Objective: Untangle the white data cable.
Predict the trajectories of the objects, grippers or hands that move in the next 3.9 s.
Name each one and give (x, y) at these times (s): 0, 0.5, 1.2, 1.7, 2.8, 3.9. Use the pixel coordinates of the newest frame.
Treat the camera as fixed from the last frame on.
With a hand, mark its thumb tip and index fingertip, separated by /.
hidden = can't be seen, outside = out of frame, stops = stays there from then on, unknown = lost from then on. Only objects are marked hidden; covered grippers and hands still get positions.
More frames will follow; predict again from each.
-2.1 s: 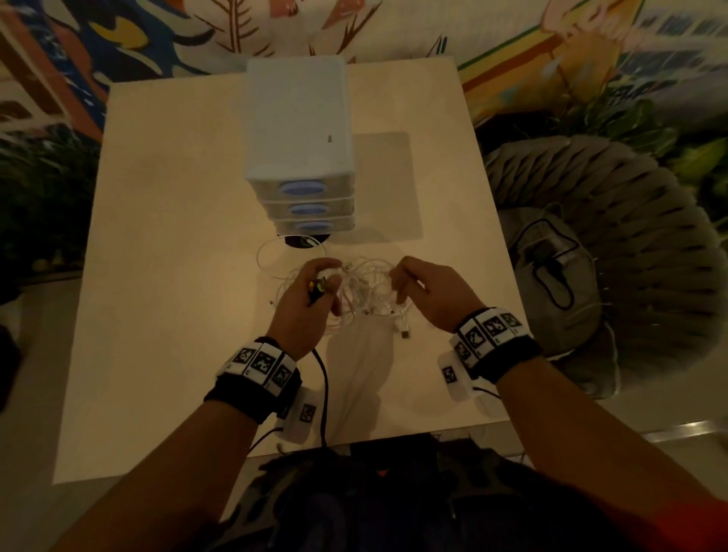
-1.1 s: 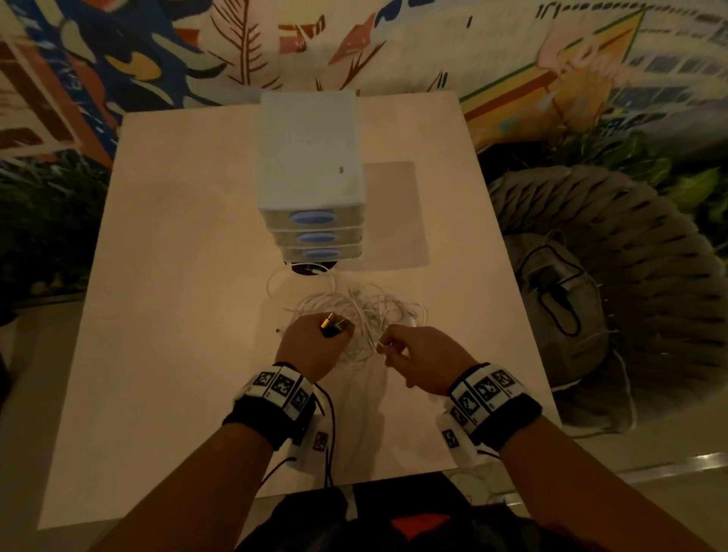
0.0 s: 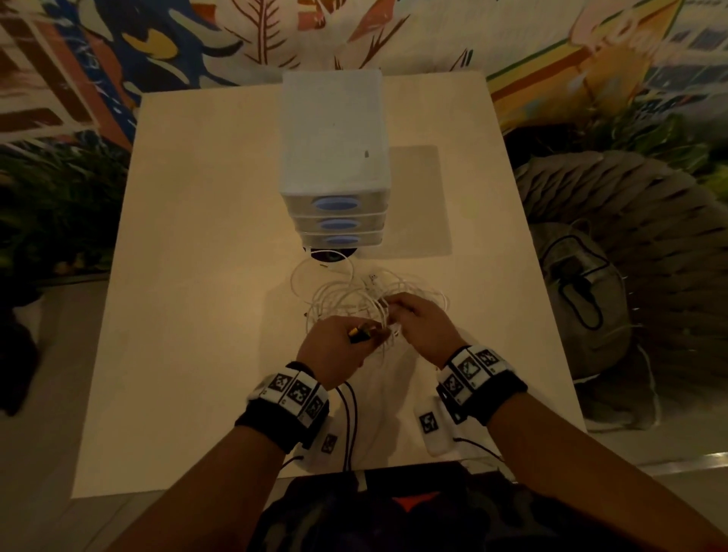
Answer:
tangle of white cables: (362, 303) (368, 300) (372, 307) (371, 306) (365, 305) (391, 306)
bunch of black cables: (346, 393) (333, 392) (336, 376) (322, 364) (326, 361) (325, 384)
left hand: (385, 328)/(386, 334) (371, 312)/(371, 325) (373, 296)/(375, 303) (315, 259)/(332, 280) (352, 270)/(357, 298) (368, 298)/(371, 296)
right hand: (392, 302)/(380, 304) (388, 292)/(384, 297) (391, 290)/(385, 304) (412, 320)/(420, 299) (375, 291)/(372, 277) (407, 244)/(395, 264)

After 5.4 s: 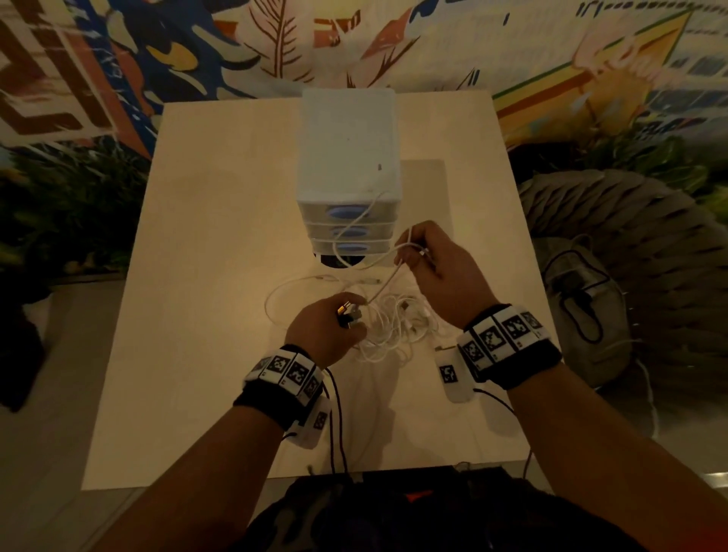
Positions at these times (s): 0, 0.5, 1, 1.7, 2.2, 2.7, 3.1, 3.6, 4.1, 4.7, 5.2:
tangle of white cables: (389, 321) (382, 314) (376, 321) (361, 308) (358, 322) (369, 322) (366, 316) (361, 317) (349, 319) (338, 316) (345, 312)
bunch of black cables: (333, 385) (335, 385) (336, 409) (318, 370) (327, 372) (323, 377) (320, 376) (316, 374) (318, 373) (300, 367) (302, 366)
left hand: (363, 326)/(366, 303) (374, 310)/(363, 293) (369, 297)/(364, 305) (339, 283)/(339, 282) (353, 280)/(355, 290) (354, 294)/(360, 284) (343, 285)/(349, 275) (329, 284)/(329, 272) (335, 285)/(339, 285) (304, 273)/(314, 277) (301, 271)/(309, 274)
right hand: (407, 248)/(404, 246) (385, 244)/(385, 245) (365, 270)/(368, 269) (383, 295)/(390, 302) (354, 299)/(360, 291) (380, 286)/(383, 291) (396, 290)/(405, 278) (463, 320)/(457, 322) (358, 305)/(362, 312) (374, 313)/(367, 319) (426, 324)/(416, 327)

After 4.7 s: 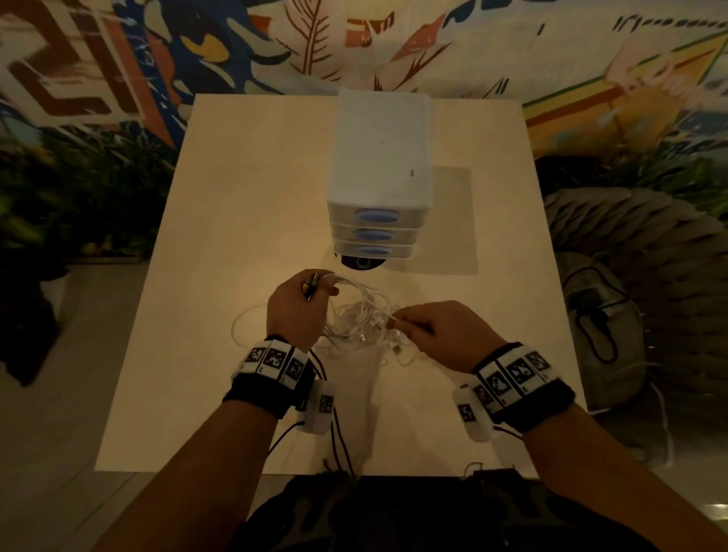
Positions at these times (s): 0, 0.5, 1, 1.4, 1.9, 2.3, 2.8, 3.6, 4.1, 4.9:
tangle of white cables: (359, 319) (366, 315) (367, 319) (374, 327) (363, 334) (363, 332) (361, 332) (369, 328) stops
bunch of black cables: (318, 366) (321, 366) (325, 390) (334, 391) (326, 391) (324, 391) (331, 387) (329, 383) (330, 388) (327, 389)
left hand: (328, 274)/(338, 277) (325, 271)/(334, 275) (357, 309)/(345, 271) (364, 302)/(338, 323) (353, 323)/(357, 321) (355, 319)/(361, 320) (362, 306)/(363, 319) (358, 302)/(360, 317) (359, 318)/(357, 323) (355, 314)/(362, 307)
right hand: (396, 319)/(389, 324) (447, 333)/(436, 336) (387, 305)/(381, 308) (381, 351)/(372, 342) (388, 329)/(384, 319) (381, 321)/(374, 317) (380, 322)/(379, 321) (396, 315)/(388, 314) (391, 325)/(386, 319) (401, 304)/(400, 307)

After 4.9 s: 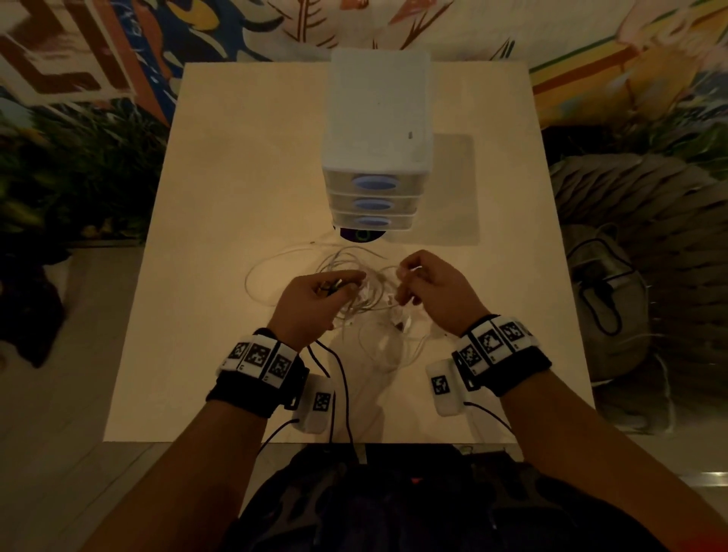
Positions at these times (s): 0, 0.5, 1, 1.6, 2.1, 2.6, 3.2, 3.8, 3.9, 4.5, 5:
tangle of white cables: (369, 296) (375, 303) (387, 308) (367, 311) (387, 299) (370, 306) (349, 296) (353, 305) (354, 306) (369, 296) (377, 294)
bunch of black cables: (326, 359) (339, 360) (337, 355) (330, 349) (338, 349) (337, 349) (317, 344) (319, 351) (319, 353) (315, 360) (326, 358)
white data cable: hidden hidden hidden hidden hidden hidden hidden hidden hidden (443, 245) (416, 255)
left hand: (354, 284)/(361, 277) (368, 273)/(386, 249) (387, 295)/(377, 284) (376, 262)/(373, 264) (379, 283)/(381, 278) (372, 270)/(371, 271) (344, 246)/(343, 266) (358, 275)/(359, 273) (357, 280)/(360, 284) (348, 303)/(346, 303) (368, 285)/(362, 249)
right hand: (400, 273)/(400, 276) (398, 279)/(385, 282) (423, 256)/(426, 264) (380, 282)/(386, 268) (401, 218)/(390, 233) (366, 273)/(367, 253) (371, 297)/(374, 293) (363, 286)/(362, 280) (365, 291)/(363, 287) (465, 222)/(459, 226) (436, 224)/(427, 231)

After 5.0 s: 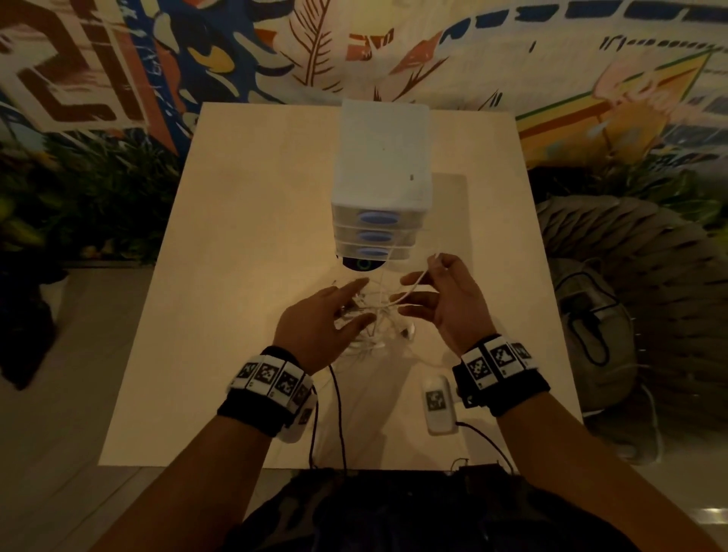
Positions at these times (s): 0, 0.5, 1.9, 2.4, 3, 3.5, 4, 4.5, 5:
tangle of white cables: (379, 321) (353, 328) (371, 331) stops
bunch of black cables: (330, 381) (326, 369) (299, 376) (308, 387) (227, 368) (203, 365) (276, 423) (235, 421) (218, 394)
white data cable: (416, 285) (394, 302) (436, 283) (400, 278) (363, 312) (377, 297) (342, 425) (312, 383) (325, 186)
left hand: (371, 312)/(366, 278) (358, 280)/(369, 277) (315, 304)/(329, 292) (359, 309)/(360, 312) (227, 239)/(230, 246) (170, 229)/(174, 235) (363, 345)/(360, 317) (288, 291)/(299, 325) (210, 243)/(242, 283)
right hand: (435, 258)/(426, 263) (359, 317)/(361, 294) (449, 246)/(434, 254) (421, 243)/(388, 253) (503, 330)/(499, 352) (603, 337)/(592, 343) (351, 294)/(344, 298) (394, 288)/(396, 303) (404, 258)/(399, 273)

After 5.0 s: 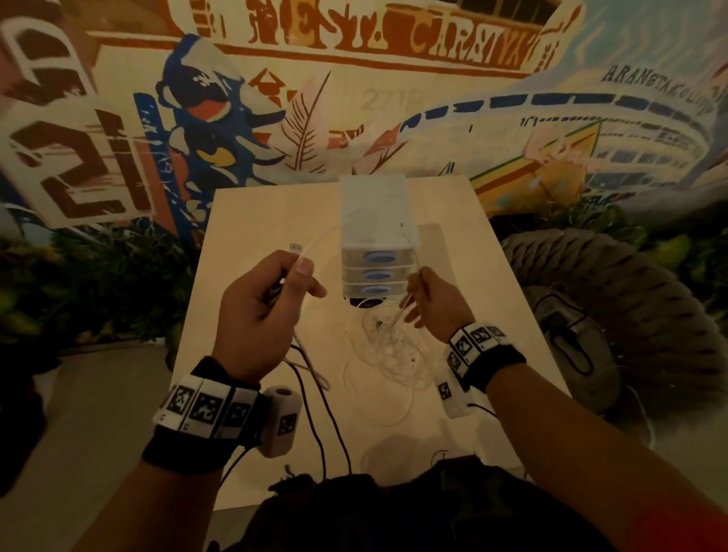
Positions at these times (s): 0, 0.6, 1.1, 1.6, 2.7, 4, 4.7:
bunch of black cables: (306, 366) (296, 357) (299, 369) (306, 401) (341, 376) (357, 356) (376, 387)
white data cable: (353, 228) (392, 403) (365, 422) (375, 449) (337, 365) (354, 357) (389, 405)
left hand: (298, 260)/(316, 287) (293, 255)/(301, 282) (309, 273)/(316, 275) (325, 298)/(326, 270) (364, 256)/(379, 280) (319, 249)/(335, 276) (342, 287)/(336, 325)
right hand: (408, 281)/(406, 293) (464, 278)/(453, 284) (497, 490)/(492, 477) (469, 460)/(461, 439) (366, 280)/(367, 271) (382, 402)/(410, 422) (453, 413)/(447, 407)

